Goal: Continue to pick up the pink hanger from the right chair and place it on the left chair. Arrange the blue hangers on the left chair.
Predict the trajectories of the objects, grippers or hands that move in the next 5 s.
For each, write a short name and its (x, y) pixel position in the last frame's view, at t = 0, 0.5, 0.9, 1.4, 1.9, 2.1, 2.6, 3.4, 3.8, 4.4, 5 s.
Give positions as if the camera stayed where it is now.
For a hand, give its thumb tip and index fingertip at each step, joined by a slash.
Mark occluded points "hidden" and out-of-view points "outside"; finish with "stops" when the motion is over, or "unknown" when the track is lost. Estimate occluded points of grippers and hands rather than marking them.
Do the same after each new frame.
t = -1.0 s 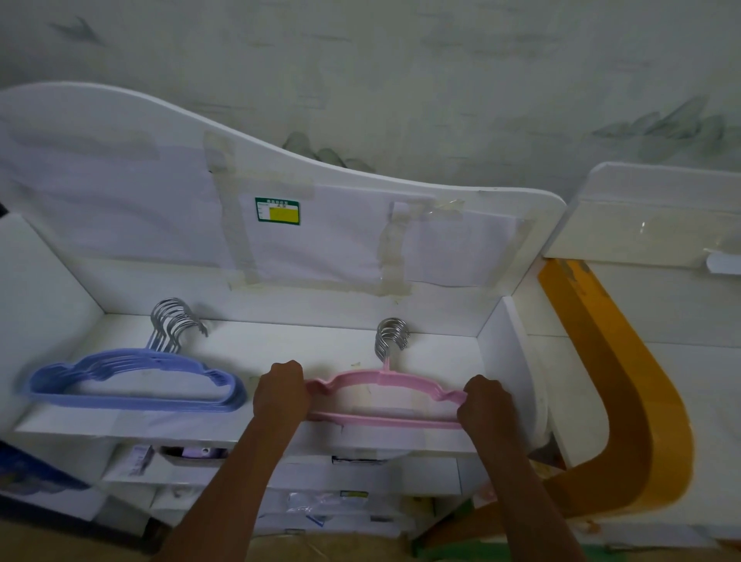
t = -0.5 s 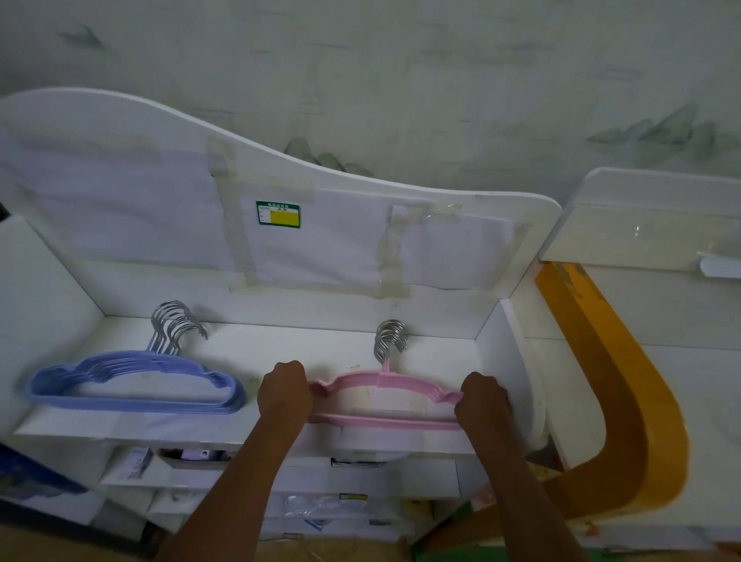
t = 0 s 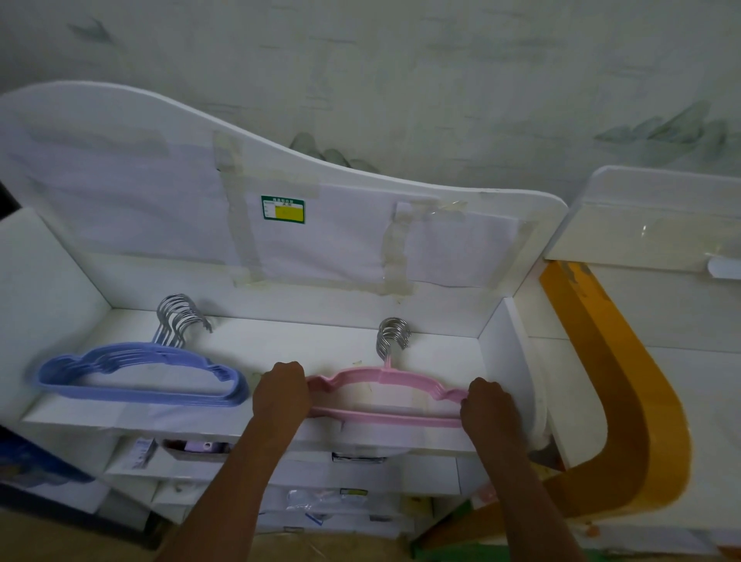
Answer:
stack of blue hangers: (145, 356) (145, 356) (145, 356) (145, 356) (145, 356) (145, 356) (145, 356) (145, 356) (149, 352) (167, 356) (156, 355)
left hand: (290, 383)/(294, 384) (289, 386)/(290, 381) (287, 382)/(286, 383) (305, 380)/(290, 373) (300, 443)/(291, 414) (258, 471)/(249, 440) (80, 480)/(73, 448) (26, 392)/(28, 372) (49, 370)/(63, 350) (69, 372)/(91, 366) (72, 361)/(87, 363)
right hand: (469, 394)/(473, 395) (468, 395)/(474, 400) (463, 394)/(472, 395) (463, 389)/(467, 378) (427, 422)/(427, 396) (396, 435)/(397, 406) (248, 425)/(258, 399) (211, 368)/(218, 352) (221, 376)/(213, 373) (234, 369)/(241, 369) (205, 367)/(216, 370)

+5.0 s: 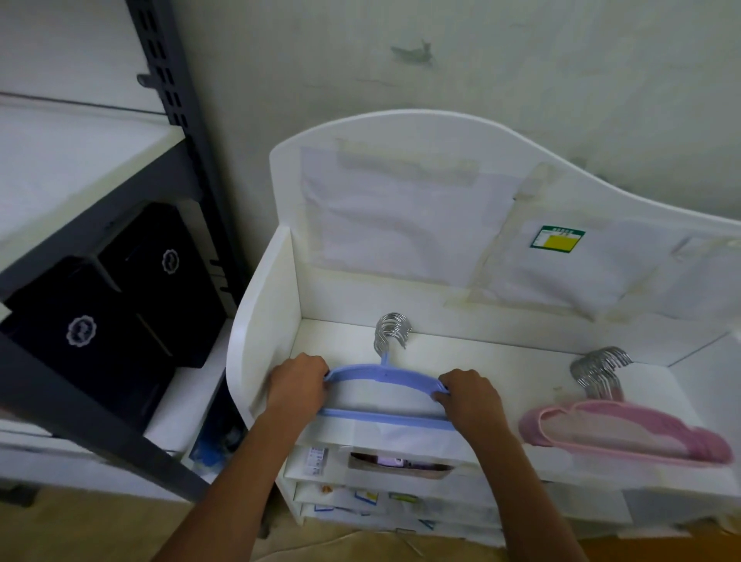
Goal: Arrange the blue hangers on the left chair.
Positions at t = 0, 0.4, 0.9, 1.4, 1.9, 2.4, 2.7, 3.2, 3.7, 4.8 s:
left hand: (311, 378)/(317, 379) (294, 382)/(299, 372) (298, 382)/(305, 371) (298, 383)/(305, 374) (300, 380)/(310, 374) (312, 375)/(313, 378) (303, 377)/(310, 373) (296, 387)/(297, 374) stops
right hand: (436, 389)/(445, 393) (472, 402)/(471, 396) (468, 400)/(462, 397) (460, 398)/(455, 392) (460, 395)/(453, 396) (436, 387)/(445, 385) (448, 398)/(447, 394) (473, 402)/(470, 399) (473, 406)/(471, 400) (466, 398)/(464, 395)

